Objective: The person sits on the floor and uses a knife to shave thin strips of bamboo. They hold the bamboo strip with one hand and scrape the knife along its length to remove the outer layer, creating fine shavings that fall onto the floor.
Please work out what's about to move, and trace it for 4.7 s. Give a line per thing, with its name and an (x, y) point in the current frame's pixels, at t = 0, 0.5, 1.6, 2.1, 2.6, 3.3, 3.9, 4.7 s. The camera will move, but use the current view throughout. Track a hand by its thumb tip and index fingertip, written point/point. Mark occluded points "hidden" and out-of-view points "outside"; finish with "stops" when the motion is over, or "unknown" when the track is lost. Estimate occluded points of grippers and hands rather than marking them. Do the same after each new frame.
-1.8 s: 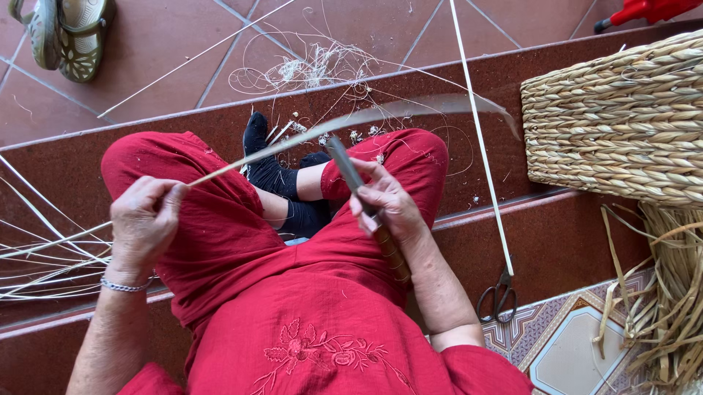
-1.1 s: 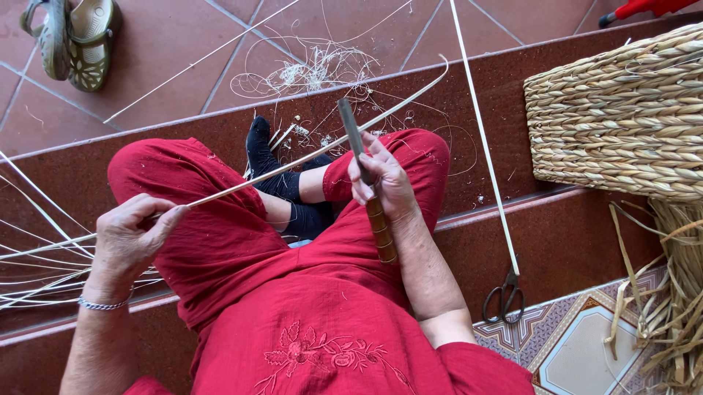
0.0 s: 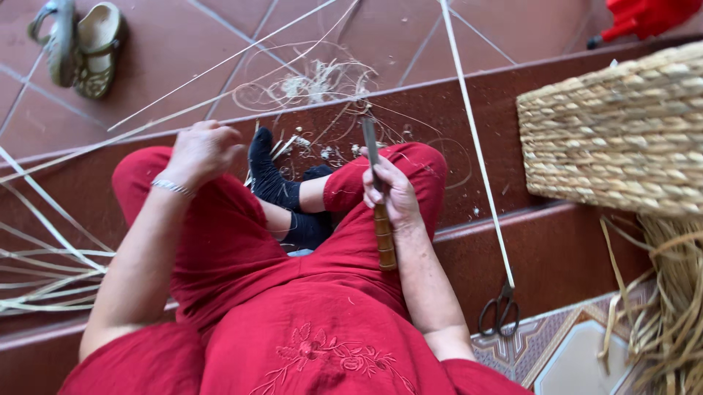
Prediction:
wooden-handled knife: (377, 189) (373, 200) (362, 199) (305, 187) (309, 185) (387, 174) (400, 152) (418, 138)
long thin bamboo strip: (181, 113) (193, 113) (158, 118) (243, 171) (242, 174) (227, 203) (207, 211) (174, 217)
left hand: (241, 148)/(238, 139) (201, 130)/(199, 127) (152, 122)/(154, 117) (240, 177)/(233, 169) (225, 169)/(224, 170) (159, 232)/(153, 238) (155, 240)/(148, 248) (110, 252)/(110, 260)
right hand: (380, 166)/(365, 150) (368, 171)/(358, 164) (351, 171)/(342, 159) (298, 161)/(278, 135) (309, 161)/(289, 140) (391, 125)/(375, 107) (401, 121)/(386, 103) (423, 106)/(415, 94)

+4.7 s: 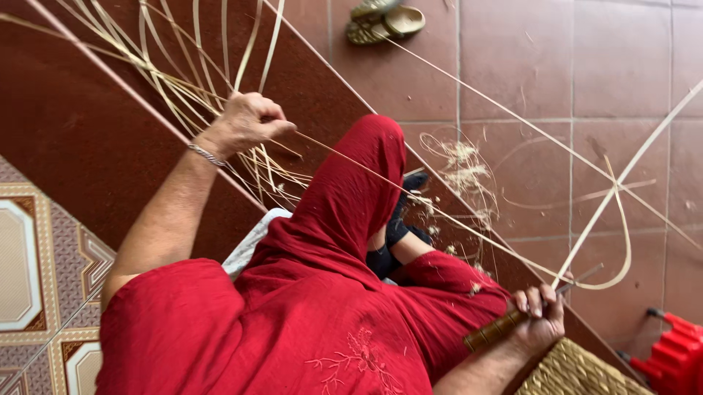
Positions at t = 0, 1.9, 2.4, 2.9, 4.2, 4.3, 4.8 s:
wooden-handled knife: (532, 309) (526, 302) (509, 288) (527, 323) (488, 307) (499, 313) (505, 320)
long thin bamboo strip: (346, 158) (471, 185) (492, 214) (481, 199) (478, 202) (477, 201) (493, 213)
left hand: (291, 129)/(281, 131) (463, 107)/(476, 100) (473, 207)/(477, 205) (465, 175)/(471, 171) (498, 272)/(506, 271) (499, 274)/(507, 272) (502, 288)/(518, 286)
right hand: (563, 298)/(567, 285) (549, 297)/(557, 276) (530, 282)/(543, 260) (544, 318)/(573, 302) (523, 319)/(510, 277) (528, 325)/(517, 281) (523, 337)/(510, 289)

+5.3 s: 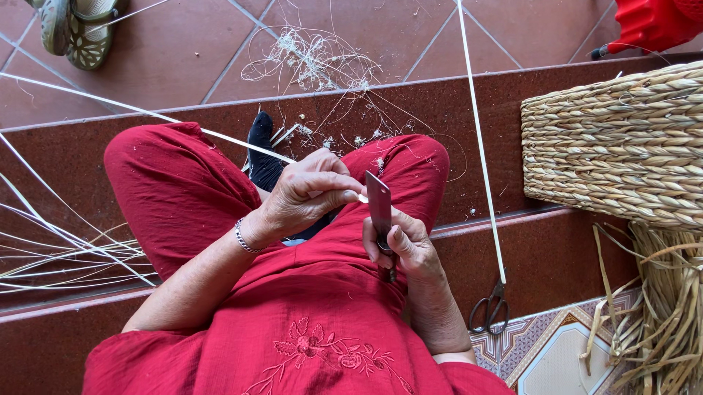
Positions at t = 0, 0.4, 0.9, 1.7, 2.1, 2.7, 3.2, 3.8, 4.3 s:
long thin bamboo strip: (272, 154) (275, 153) (277, 154) (280, 158) (278, 163) (283, 172) (273, 158) (275, 236) (280, 235)
left hand: (355, 201)/(361, 188) (355, 204)/(362, 192) (356, 211)/(362, 199) (349, 209)/(359, 190) (350, 211)/(357, 200) (362, 218)/(365, 210) (353, 199)/(358, 190) (325, 367)/(350, 343) (319, 371)/(346, 331)
right hand: (399, 231)/(364, 195) (400, 236)/(365, 200) (400, 238)/(367, 200) (410, 236)/(385, 205) (409, 242)/(367, 203) (401, 240)/(369, 209) (412, 219)/(376, 191) (436, 386)/(393, 384) outside

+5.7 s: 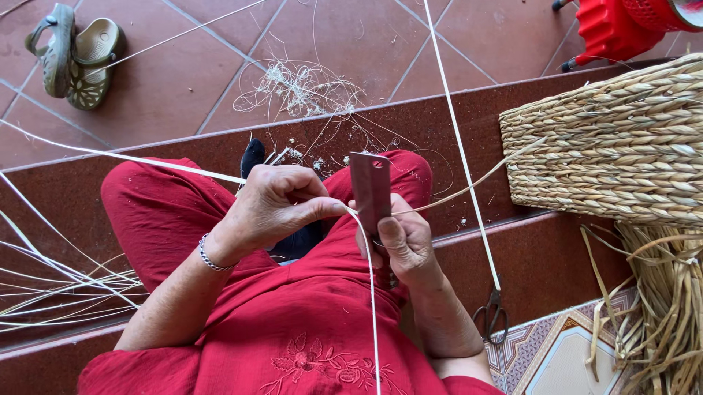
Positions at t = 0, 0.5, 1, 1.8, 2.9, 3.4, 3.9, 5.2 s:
wooden-handled knife: (375, 217) (427, 163) (404, 143) (357, 160) hidden (417, 209) (426, 150) (351, 157)
long thin bamboo strip: (335, 205) (303, 164) (308, 159) (309, 135) (441, 351) (289, 248) (279, 192) (294, 160)
left hand: (338, 208)/(323, 207) (284, 162)/(275, 163) (294, 157)/(283, 162) (297, 136)/(291, 141) (235, 338)/(228, 312) (259, 237)/(247, 225) (253, 192)/(243, 191) (285, 162)/(289, 161)
right hand: (389, 223)/(359, 206) (433, 160)/(406, 161) (411, 122)/(394, 129) (369, 134)/(346, 138) (353, 365)/(309, 362) (430, 229)/(388, 207) (439, 133)/(411, 124) (355, 133)/(334, 137)

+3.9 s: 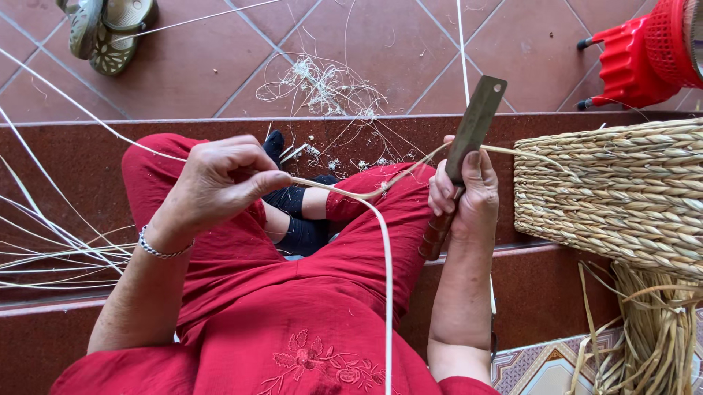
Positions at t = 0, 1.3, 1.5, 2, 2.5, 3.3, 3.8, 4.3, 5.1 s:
wooden-handled knife: (460, 167) (380, 162) (384, 152) (391, 141) (376, 144) (408, 192) (459, 271) (423, 160) (405, 136)
long thin bamboo strip: (313, 184) (324, 155) (317, 150) (304, 140) (306, 124) (335, 349) (302, 272) (278, 207) (266, 171)
left hand: (290, 181)/(279, 178) (314, 156)/(317, 155) (306, 151)/(311, 150) (291, 140)/(295, 139) (295, 126)/(297, 125) (290, 341)/(292, 321) (223, 239)/(221, 220) (267, 209)/(266, 201) (252, 174)/(255, 177)
right hand: (478, 153)/(450, 139) (389, 139)/(367, 140) (393, 127)/(375, 130) (399, 115)/(388, 120) (392, 118)/(369, 118) (357, 353)/(332, 334) (455, 291)/(396, 284) (440, 149)/(403, 143) (418, 111)/(395, 111)

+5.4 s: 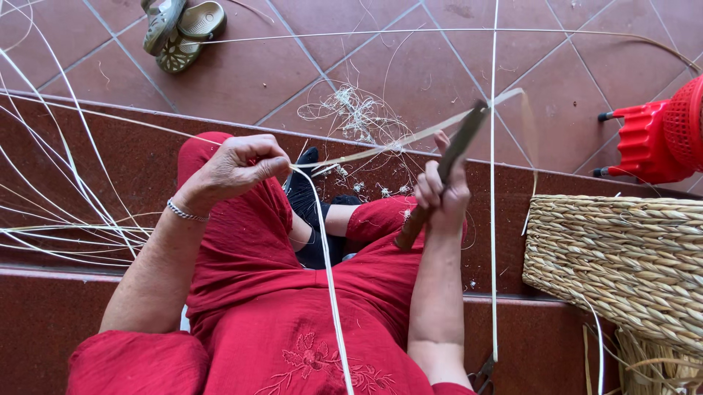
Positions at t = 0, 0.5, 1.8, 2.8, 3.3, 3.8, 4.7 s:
wooden-handled knife: (442, 176) (364, 183) (389, 186) (387, 164) (353, 253) (369, 246) (393, 235)
long thin bamboo strip: (297, 167) (334, 163) (318, 157) (357, 128) (326, 255) outside (263, 267)
left hand: (287, 164)/(288, 170) (318, 158)/(314, 157) (308, 158)/(309, 162) (342, 132)/(341, 125) (310, 253)/(308, 244) unknown
right hand: (462, 158)/(432, 139) (373, 167)/(352, 165) (395, 153)/(386, 156) (410, 143)/(374, 131) (382, 269)/(342, 261) outside/(257, 386) (423, 207)/(374, 195)

